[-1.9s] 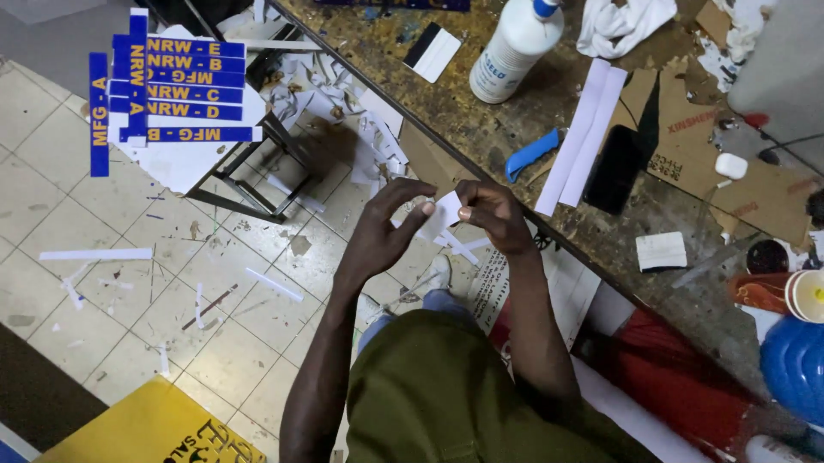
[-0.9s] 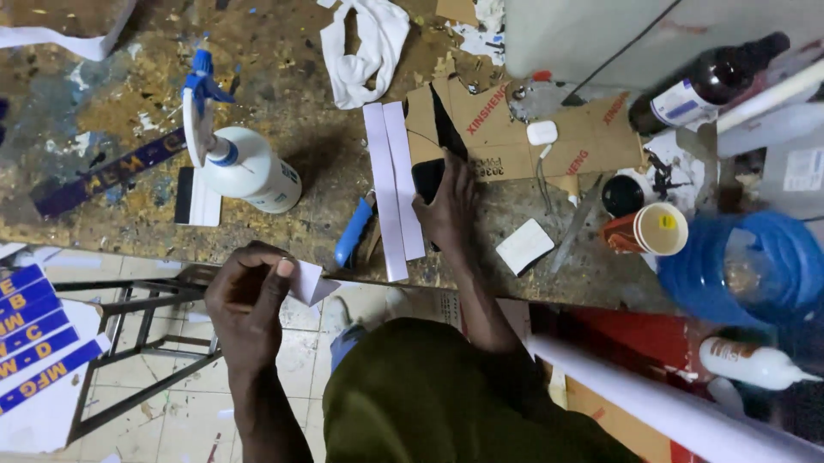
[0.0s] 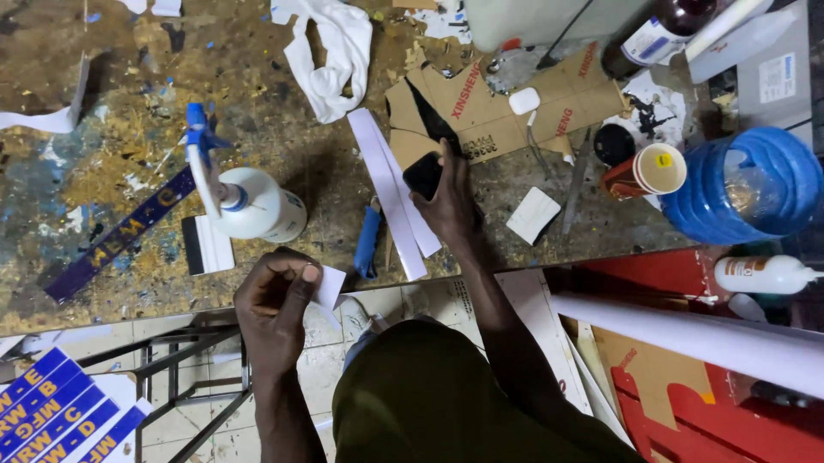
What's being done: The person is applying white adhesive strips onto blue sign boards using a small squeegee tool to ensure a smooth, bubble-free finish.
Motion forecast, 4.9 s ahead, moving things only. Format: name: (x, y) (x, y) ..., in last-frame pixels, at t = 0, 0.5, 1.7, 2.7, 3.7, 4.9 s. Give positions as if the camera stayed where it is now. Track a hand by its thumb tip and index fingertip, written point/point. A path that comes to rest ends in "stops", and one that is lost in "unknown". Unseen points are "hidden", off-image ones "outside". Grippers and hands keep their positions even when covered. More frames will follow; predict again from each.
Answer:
white adhesive strip: (330, 289) (361, 281) (69, 421) (131, 431) outside outside
black smartphone: (427, 177) (427, 183) (442, 203) stops
white spray bottle with blue trigger: (252, 203) (252, 203) (226, 372) (364, 397) (329, 431) (333, 398)
left hand: (314, 267)/(312, 269) (342, 261)/(340, 269) outside outside outside outside
right hand: (411, 195)/(443, 139) (412, 203)/(436, 149) (172, 419)/(154, 367) (332, 422)/(317, 408) outside (267, 439)/(271, 432)

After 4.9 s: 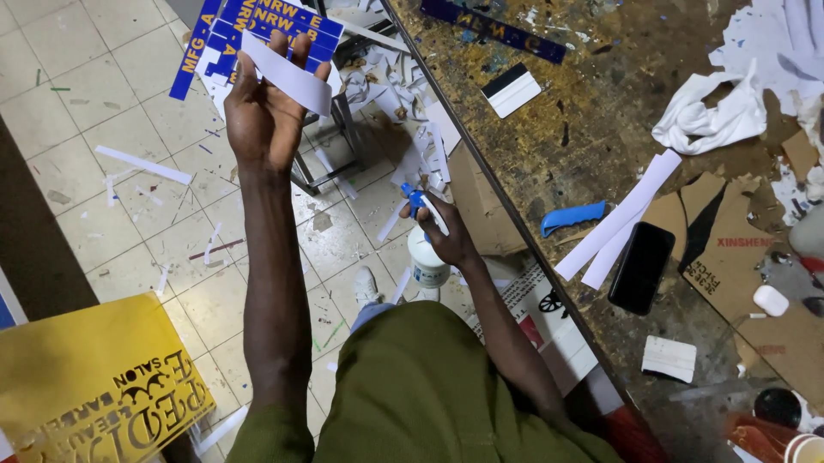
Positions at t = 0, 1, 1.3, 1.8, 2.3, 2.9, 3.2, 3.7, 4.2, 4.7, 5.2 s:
white adhesive strip: (291, 80) (298, 84) (287, 81) (313, 107) (345, 103) (441, 151) (460, 156) (401, 110) (335, 59) (347, 54) (390, 71)
white spray bottle with blue trigger: (429, 252) (436, 258) (432, 251) (422, 250) (447, 239) (609, 168) stops
left hand: (239, 58)/(278, 38) (243, 58)/(281, 42) (239, 61)/(278, 42) (275, 82)/(281, 85) (320, 79)/(321, 75) (416, 105)/(418, 110) (440, 115)/(440, 121) (373, 52)/(389, 54) outside outside outside
right hand: (422, 207)/(402, 211) (428, 202)/(416, 218) (426, 204)/(407, 212) (426, 221)/(402, 215) (497, 212)/(453, 183) (677, 128)/(716, 114) (618, 141)/(745, 122) (437, 161)/(443, 130) (360, 135)/(366, 115) (398, 127)/(416, 108) (455, 140)/(454, 117)

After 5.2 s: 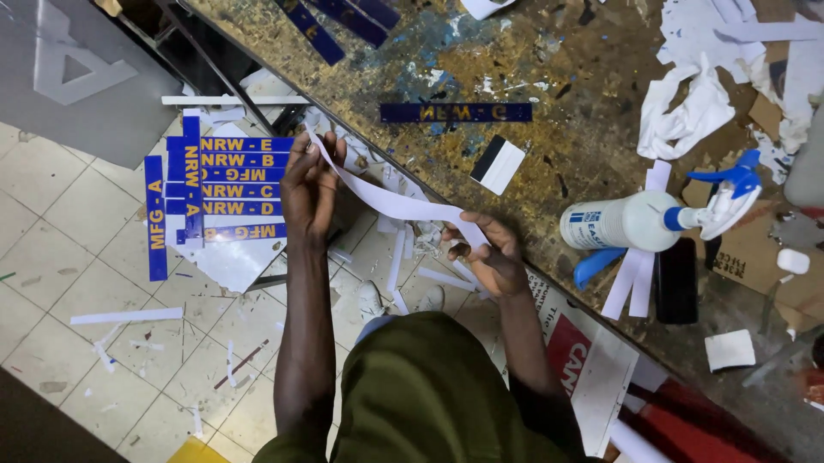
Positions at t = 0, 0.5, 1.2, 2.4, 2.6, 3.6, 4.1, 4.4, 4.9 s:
white adhesive strip: (390, 203) (443, 166) (442, 154) (451, 120) (454, 127) (454, 115) stops
left hand: (316, 152)/(313, 136) (335, 138)/(333, 128) (345, 138)/(340, 138) (371, 108)/(362, 115) (374, 121)/(365, 125) (371, 106)/(364, 112) (371, 108)/(363, 113) (374, 104)/(366, 110) (377, 98)/(374, 103)
right hand: (479, 246)/(463, 216) (546, 200)/(522, 182) (549, 162)/(544, 158) (538, 116)/(539, 116) (542, 123)/(544, 123) (539, 109)/(543, 114) stops

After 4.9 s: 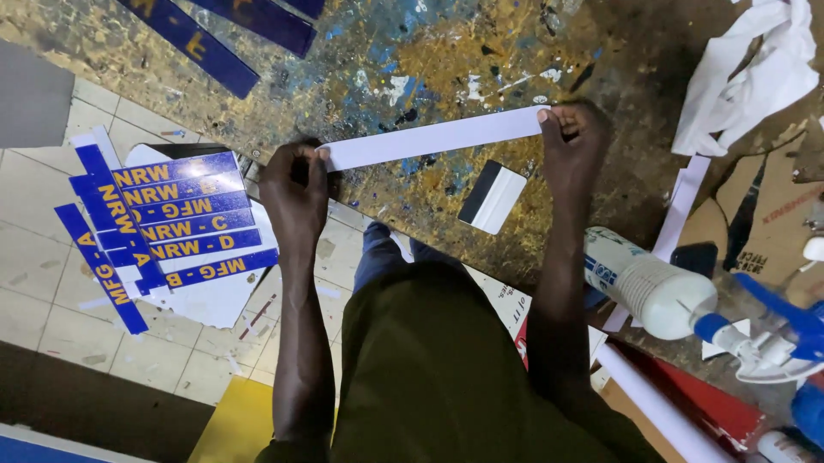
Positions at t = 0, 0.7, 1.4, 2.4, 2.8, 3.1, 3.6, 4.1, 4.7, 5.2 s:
left hand: (323, 148)/(320, 155) (321, 149)/(296, 137) (418, 200)/(389, 154) (387, 175)/(387, 152) (344, 158)/(321, 130) (344, 163)/(325, 138) (337, 156)/(321, 156) stops
right hand: (545, 109)/(547, 113) (547, 108)/(548, 111) (552, 108)/(553, 107) (549, 110)/(551, 113) (550, 112)/(551, 117) (558, 114)/(562, 122) (570, 120)/(577, 123) (565, 120)/(568, 125) (555, 119)/(556, 121) (553, 123)/(557, 121)

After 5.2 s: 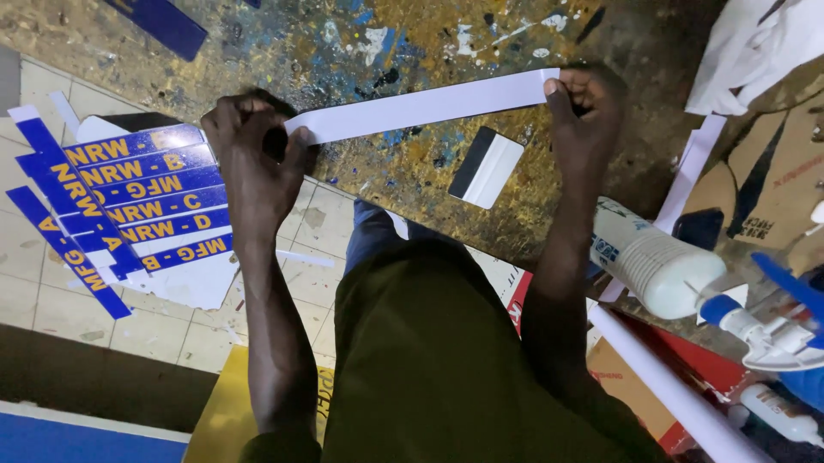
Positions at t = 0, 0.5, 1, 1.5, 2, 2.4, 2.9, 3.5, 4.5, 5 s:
left hand: (304, 126)/(288, 130) (306, 128)/(287, 125) (307, 130)/(290, 119) (309, 126)/(296, 125) (307, 127)/(295, 127) (309, 129)/(298, 128) (310, 128)/(300, 127) (309, 130)/(302, 128) (307, 130)/(301, 129) (435, 139)/(415, 113)
right hand: (553, 81)/(557, 79) (543, 86)/(558, 69) (568, 92)/(582, 68) (550, 88)/(578, 67) (543, 90)/(571, 66) (542, 92)/(569, 68) (544, 94)/(566, 73) (552, 112)/(579, 79) (509, 146)/(530, 101) (512, 143)/(528, 99)

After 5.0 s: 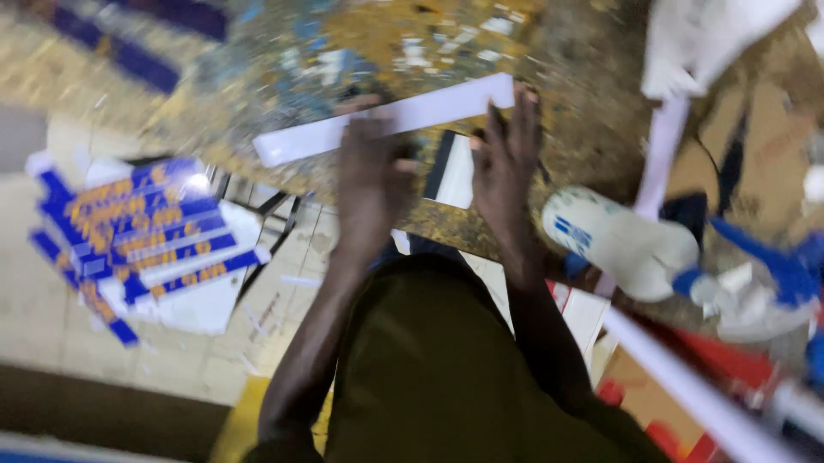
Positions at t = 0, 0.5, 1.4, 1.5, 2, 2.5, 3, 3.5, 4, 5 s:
left hand: (400, 146)/(381, 124) (410, 153)/(389, 104) (293, 153)/(266, 151) (285, 148)/(267, 155) (269, 143)/(262, 155) (270, 137)/(263, 146) (268, 141)/(260, 150) (266, 137)/(262, 144) (269, 137)/(264, 146) (267, 132)/(262, 140)

